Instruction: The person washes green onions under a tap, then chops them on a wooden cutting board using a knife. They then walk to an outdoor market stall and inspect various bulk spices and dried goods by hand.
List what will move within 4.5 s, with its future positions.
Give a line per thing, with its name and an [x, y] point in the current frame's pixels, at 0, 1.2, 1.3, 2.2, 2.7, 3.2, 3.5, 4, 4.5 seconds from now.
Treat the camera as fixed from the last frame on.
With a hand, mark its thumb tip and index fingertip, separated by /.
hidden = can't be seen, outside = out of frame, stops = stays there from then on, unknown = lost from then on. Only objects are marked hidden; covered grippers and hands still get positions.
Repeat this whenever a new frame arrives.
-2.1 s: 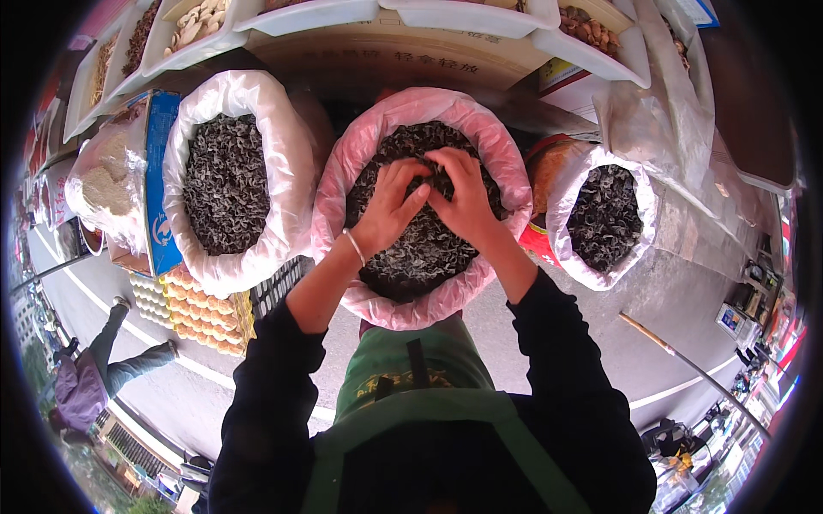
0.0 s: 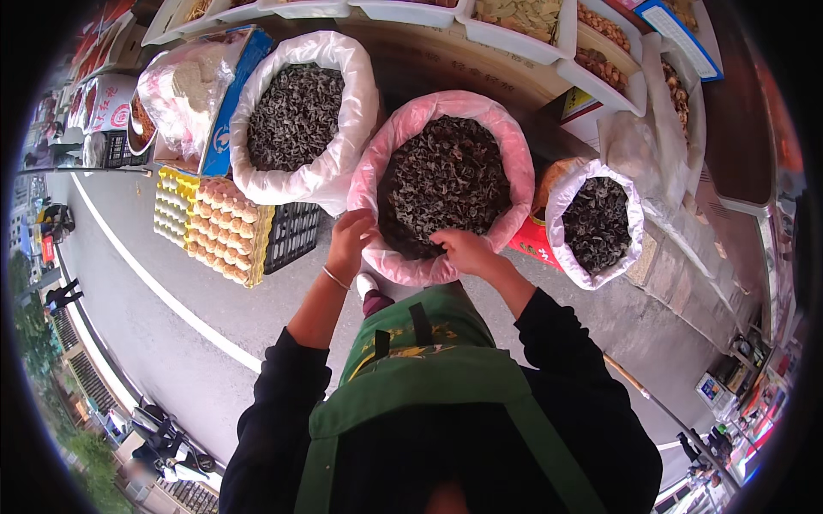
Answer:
large white bag of dried black fungus: [301, 117] [301, 117] [301, 117] [309, 120] [310, 134] [322, 137] [319, 129] stops
left hand: [366, 221]/[371, 213] [251, 212]/[256, 206] [251, 205]/[255, 201] [248, 144]/[246, 129] [259, 155]/[252, 145] [261, 158]/[256, 162] [247, 159]/[260, 160] [290, 121]/[268, 107] [295, 120]/[288, 96]
right hand: [447, 245]/[431, 235] [317, 166]/[307, 150] [308, 171]/[300, 155] [300, 205]/[309, 191] [304, 210]/[310, 189] [384, 148]/[407, 155] [402, 143]/[412, 143] [364, 114]/[391, 109] [321, 120]/[338, 94]

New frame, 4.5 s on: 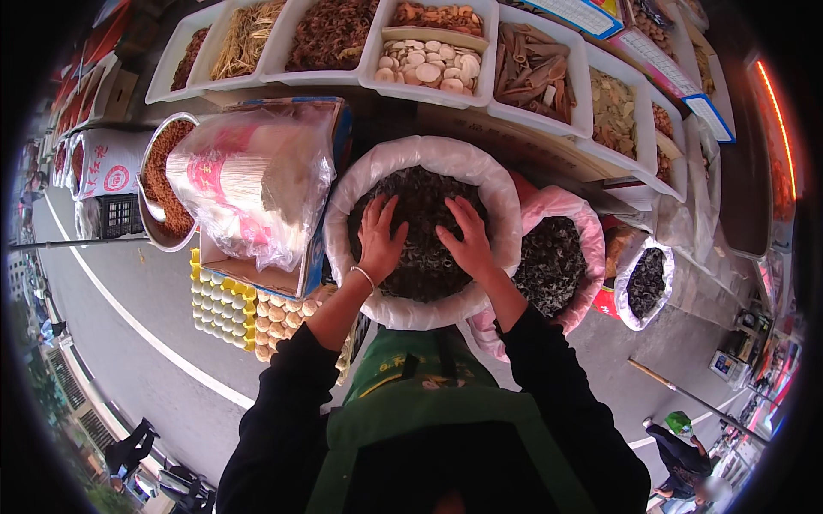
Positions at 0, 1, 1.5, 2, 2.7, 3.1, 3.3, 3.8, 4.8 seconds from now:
left hand: [405, 225]/[392, 196] [405, 180]/[400, 174] [388, 215]/[380, 200] [407, 189]/[389, 166] [394, 204]/[394, 191] [404, 261]/[365, 243] [424, 291]/[375, 256] [401, 262]/[377, 233] [375, 193]/[359, 186]
right hand: [441, 229]/[454, 198] [412, 181]/[405, 166] [463, 218]/[466, 213] [509, 255]/[512, 238] [452, 231]/[456, 197] [446, 287]/[469, 249] [441, 287]/[465, 253] [447, 260]/[457, 221] [469, 196]/[482, 191]

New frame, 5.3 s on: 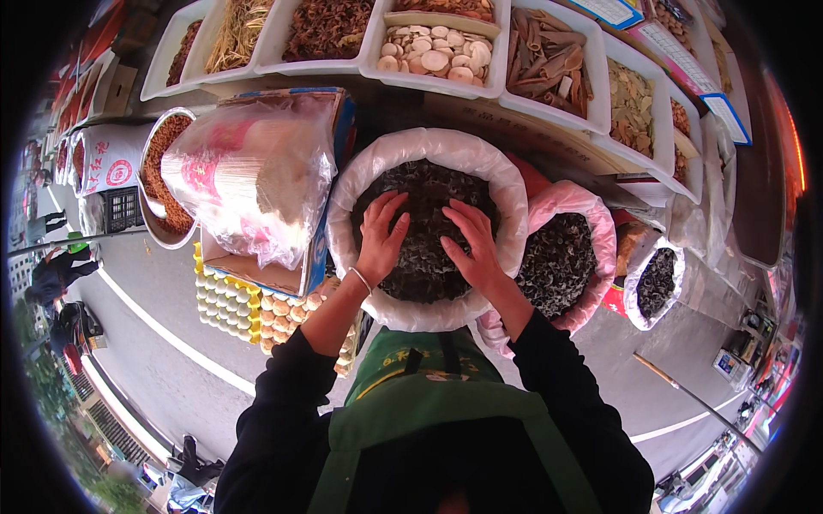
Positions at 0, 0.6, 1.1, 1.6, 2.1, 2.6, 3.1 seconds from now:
left hand: [405, 213]/[402, 194] [439, 158]/[432, 153] [404, 232]/[406, 215] [426, 309]/[411, 298] [433, 296]/[428, 278] [358, 294]/[345, 287] [363, 275]/[374, 272]
right hand: [452, 231]/[458, 203] [438, 155]/[450, 146] [458, 245]/[459, 213] [453, 299]/[455, 282] [434, 293]/[442, 265] [474, 317]/[475, 317] [445, 310]/[443, 297]

